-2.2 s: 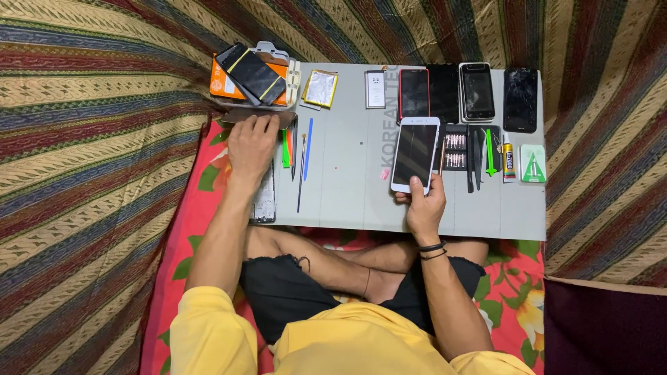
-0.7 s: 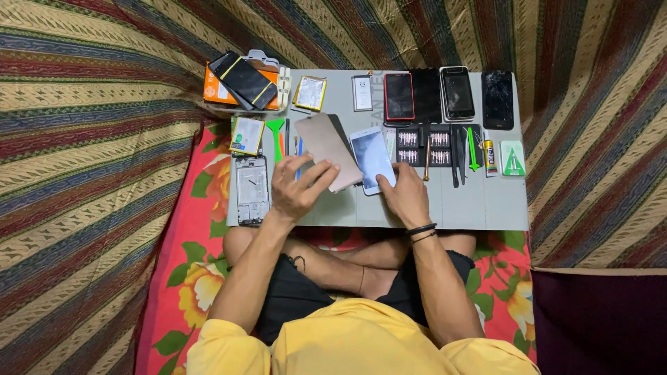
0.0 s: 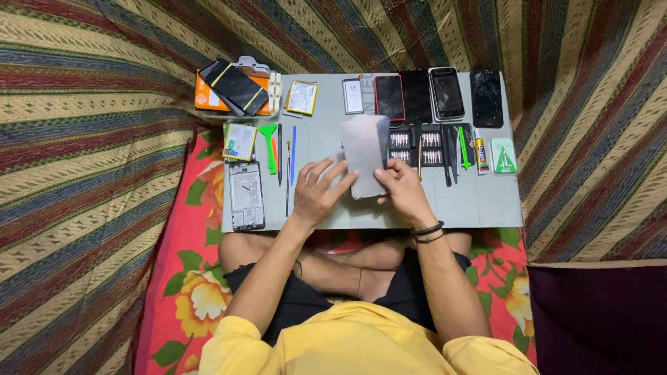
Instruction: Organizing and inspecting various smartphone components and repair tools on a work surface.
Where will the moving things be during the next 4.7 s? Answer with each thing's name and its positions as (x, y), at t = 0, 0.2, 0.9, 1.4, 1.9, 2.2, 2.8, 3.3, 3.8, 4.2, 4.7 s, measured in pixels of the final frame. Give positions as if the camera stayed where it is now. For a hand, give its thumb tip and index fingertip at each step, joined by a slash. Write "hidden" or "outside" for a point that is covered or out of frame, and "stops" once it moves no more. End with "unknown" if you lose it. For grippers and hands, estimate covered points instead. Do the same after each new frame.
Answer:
gray-brown film sheet: (366, 156) (397, 131) (417, 84) (416, 90) stops
left hand: (349, 177)/(356, 173) (338, 179)/(341, 172) (338, 180)/(338, 172) (338, 180)/(337, 173) (337, 180)/(336, 174) (317, 174)/(318, 172) (251, 144)/(220, 126) (252, 139)/(220, 128) (249, 134)/(218, 128) (251, 134)/(220, 132) (253, 140)/(219, 130)
right hand: (379, 172)/(381, 170) (412, 141)/(416, 143) (430, 91)/(435, 97) (431, 102)/(433, 95) (424, 123)/(428, 111) (407, 141)/(408, 129) (386, 180)/(383, 177) stops

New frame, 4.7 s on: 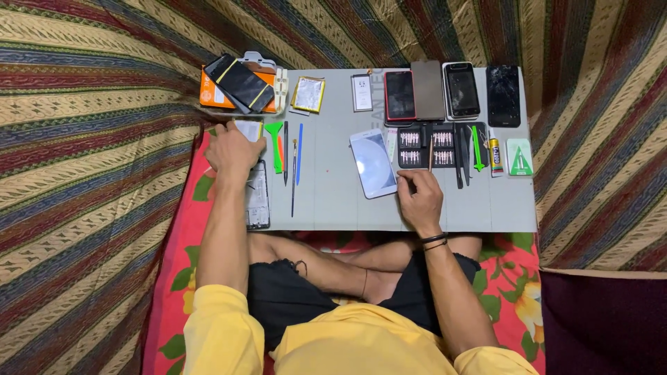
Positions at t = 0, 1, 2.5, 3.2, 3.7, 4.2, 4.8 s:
black phone parts bundle with yellow bands: (240, 82) (244, 85) (236, 72) (222, 51) (308, 97) (348, 114) (331, 102)
left hand: (263, 138)/(230, 127) (266, 113)/(246, 91) (247, 84)/(244, 78) (212, 54)/(210, 40) (263, 82)/(263, 79) (306, 110)/(309, 113) (281, 106)/(278, 107)

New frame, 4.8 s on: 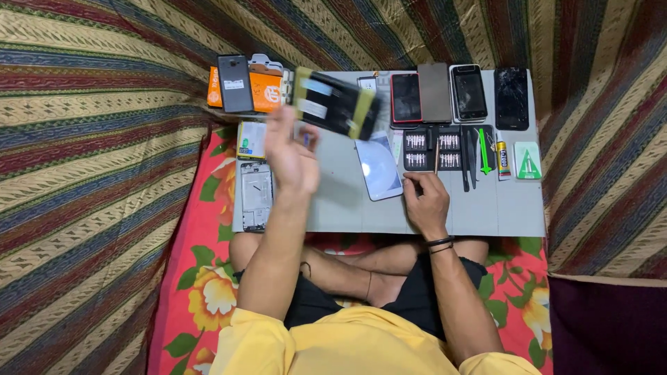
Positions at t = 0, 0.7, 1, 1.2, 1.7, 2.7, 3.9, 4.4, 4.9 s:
black phone parts bundle with yellow bands: (335, 104) (308, 110) (235, 68) (237, 77) stops
silver phone chassis: (256, 196) (256, 196) (256, 196) (256, 196) (256, 196) (254, 193) (271, 186) (278, 183) (344, 180)
tiny black strip: (257, 188) (257, 188) (257, 188) (257, 188) (257, 188) hidden (271, 182) (277, 180) hidden
left hand: (285, 107)/(282, 109) (281, 119)/(275, 116) (244, 93)/(242, 89) (240, 96)/(241, 94) (239, 113)/(239, 105) (273, 192)/(238, 172) (286, 189)/(256, 164) (293, 189)/(265, 161) (356, 197)/(335, 160)
right hand: (408, 181)/(404, 177) (407, 178)/(405, 175) (408, 177)/(405, 174) (407, 178)/(405, 175) (408, 178)/(405, 175) (406, 179)/(403, 177) (404, 179)/(402, 176) (404, 179)/(401, 176) (372, 177)/(366, 169)

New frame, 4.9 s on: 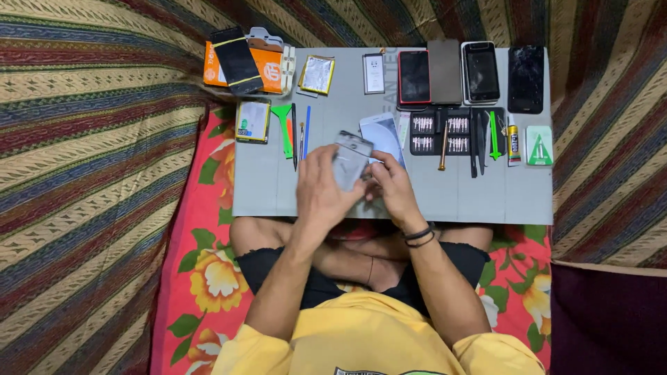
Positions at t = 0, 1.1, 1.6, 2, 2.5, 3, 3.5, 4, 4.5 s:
silver phone chassis: (347, 165) (384, 152) (388, 158) (390, 162) (391, 162) (396, 170) (396, 169) (362, 170) (254, 177)
left hand: (358, 183)/(337, 144) (355, 176)/(355, 153) (362, 184)/(362, 161) (365, 187)/(365, 164) (367, 189)/(365, 165) (370, 193)/(372, 169) (370, 193)/(371, 169) (340, 195)/(338, 172) (240, 198)/(236, 183)
right hand: (375, 163)/(370, 154) (398, 137)/(396, 120) (395, 135)/(399, 124) (391, 141)/(399, 126) (388, 142)/(400, 127) (396, 144)/(405, 115) (392, 143)/(403, 116) (390, 147)/(401, 124) (407, 165)/(405, 158)

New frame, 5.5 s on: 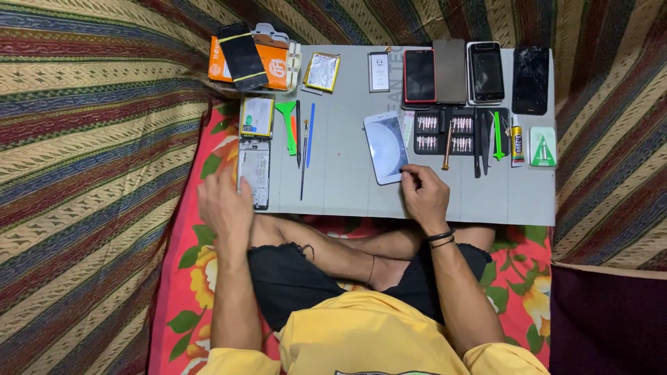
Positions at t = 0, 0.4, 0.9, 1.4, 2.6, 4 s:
wide green plastic scraper: (289, 123) (292, 120) (312, 125) (304, 115) (325, 141) (349, 172)
black spudger: (298, 133) hidden hidden hidden (335, 129) (365, 155)
blue spudger: (311, 135) (311, 135) (311, 131) (312, 126) (341, 135) (486, 139)
left hand: (243, 181)/(231, 170) (316, 138)/(294, 119) (306, 139)/(307, 130) (302, 132)/(299, 122) (334, 150)/(330, 149) (358, 172)/(361, 178)
right hand: (407, 173)/(404, 170) (407, 174)/(404, 171) (406, 175)/(403, 173) (406, 175)/(402, 173) (405, 176)/(401, 173) (483, 163)/(486, 156)

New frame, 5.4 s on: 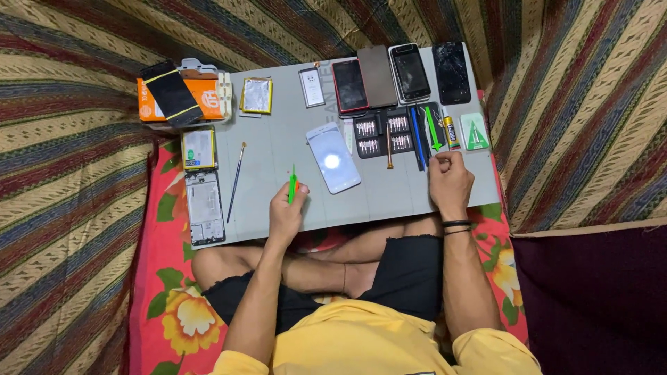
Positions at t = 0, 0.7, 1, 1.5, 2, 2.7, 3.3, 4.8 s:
wide green plastic scraper: (292, 187) (327, 178) (316, 178) (296, 180) (342, 176) (429, 126) (438, 116) (424, 130)
small orange pry tool: hidden (334, 196) (358, 173) (426, 129) (431, 135) stops
left hand: (303, 187)/(307, 194) (334, 180)/(347, 175) (320, 178)/(330, 169) (293, 191)/(306, 192) (348, 185)/(353, 179) (305, 182)/(296, 172) stops
right hand: (435, 161)/(439, 160) (337, 205)/(335, 200) (362, 191)/(361, 186) (429, 146)/(434, 135) (354, 205)/(352, 195) (435, 150)/(440, 147) (445, 142)/(449, 141) (438, 121)/(440, 119)

